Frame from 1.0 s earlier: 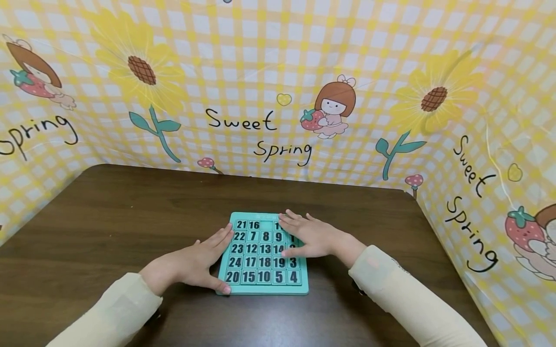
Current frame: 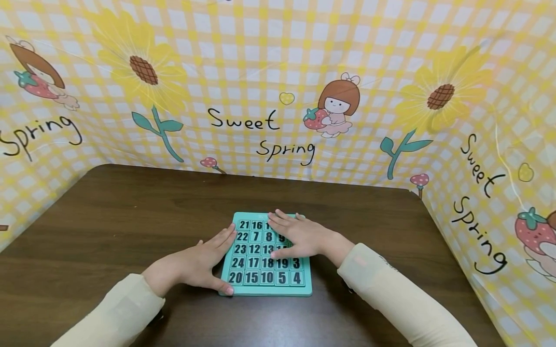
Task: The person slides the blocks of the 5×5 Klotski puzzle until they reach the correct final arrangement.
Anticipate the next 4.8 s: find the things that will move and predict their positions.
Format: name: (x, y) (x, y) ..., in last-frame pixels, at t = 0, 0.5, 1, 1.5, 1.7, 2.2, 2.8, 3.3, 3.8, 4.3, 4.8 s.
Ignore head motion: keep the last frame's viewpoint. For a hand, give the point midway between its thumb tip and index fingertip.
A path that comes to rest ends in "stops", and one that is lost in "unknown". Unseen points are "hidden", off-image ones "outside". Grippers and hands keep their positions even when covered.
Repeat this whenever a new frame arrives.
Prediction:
teal tile number 6: hidden hidden (294, 227) (294, 227) (294, 227) (286, 226) stops
teal tile number 1: (295, 238) (295, 238) (295, 238) (295, 238) (295, 238) (295, 238) (295, 238) (296, 237) (296, 234) (295, 231) (295, 227)

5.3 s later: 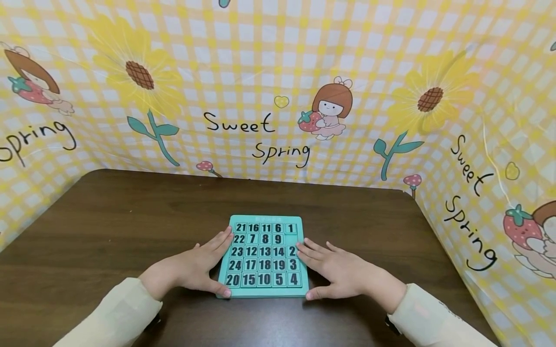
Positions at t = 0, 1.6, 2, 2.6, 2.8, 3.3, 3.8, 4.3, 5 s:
teal tile number 3: (293, 265) (293, 265) (293, 264) (293, 256) (292, 252) stops
teal tile number 4: (294, 280) (294, 280) (294, 280) (294, 280) (294, 280) (294, 280) (294, 279) (293, 273) (293, 267)

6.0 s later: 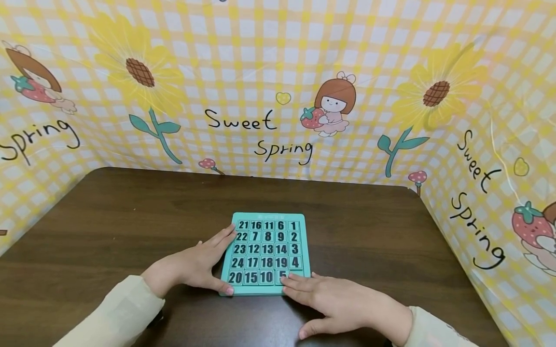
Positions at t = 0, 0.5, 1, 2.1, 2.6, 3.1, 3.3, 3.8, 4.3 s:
teal tile number 5: (283, 277) (292, 278) (295, 277) hidden hidden hidden hidden hidden hidden
teal tile number 10: (266, 277) (266, 277) (266, 277) (267, 278) (275, 278) (281, 277) (280, 279) hidden hidden
right hand: (280, 308) (290, 307) (296, 305) (267, 302) unknown

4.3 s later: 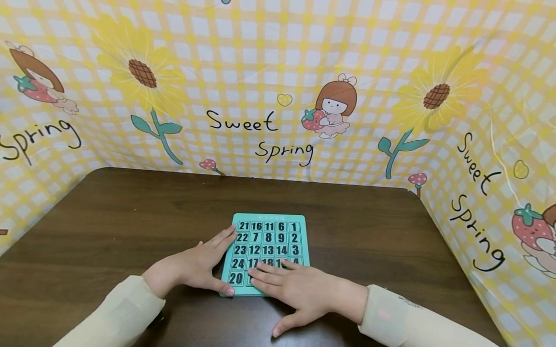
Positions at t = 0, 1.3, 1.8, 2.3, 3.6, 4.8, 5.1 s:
teal tile number 20: (236, 279) (236, 279) (239, 279) (242, 279) (252, 279) stops
teal tile number 24: (238, 263) (238, 263) (238, 263) (238, 263) (238, 263) (237, 275) (236, 278)

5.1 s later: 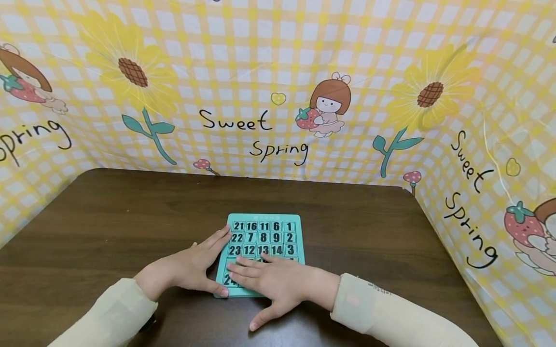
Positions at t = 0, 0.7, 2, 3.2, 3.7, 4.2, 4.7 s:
teal tile number 23: (235, 251) (234, 251) hidden (233, 264) stops
teal tile number 22: (237, 238) (237, 238) (237, 238) (236, 238) (236, 242) (235, 247) (235, 251)
right hand: (230, 296) (235, 274) unknown

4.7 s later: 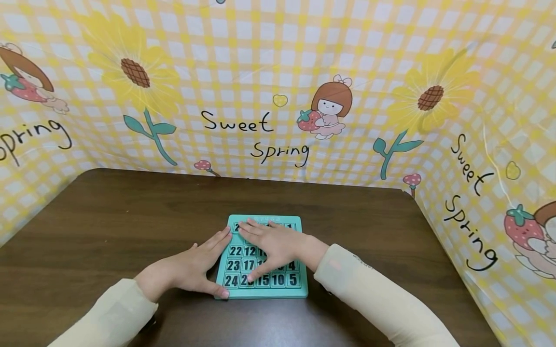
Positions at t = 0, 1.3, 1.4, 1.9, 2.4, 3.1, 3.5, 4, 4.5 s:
teal tile number 16: (252, 228) (252, 228) (252, 228) hidden hidden (241, 228) stops

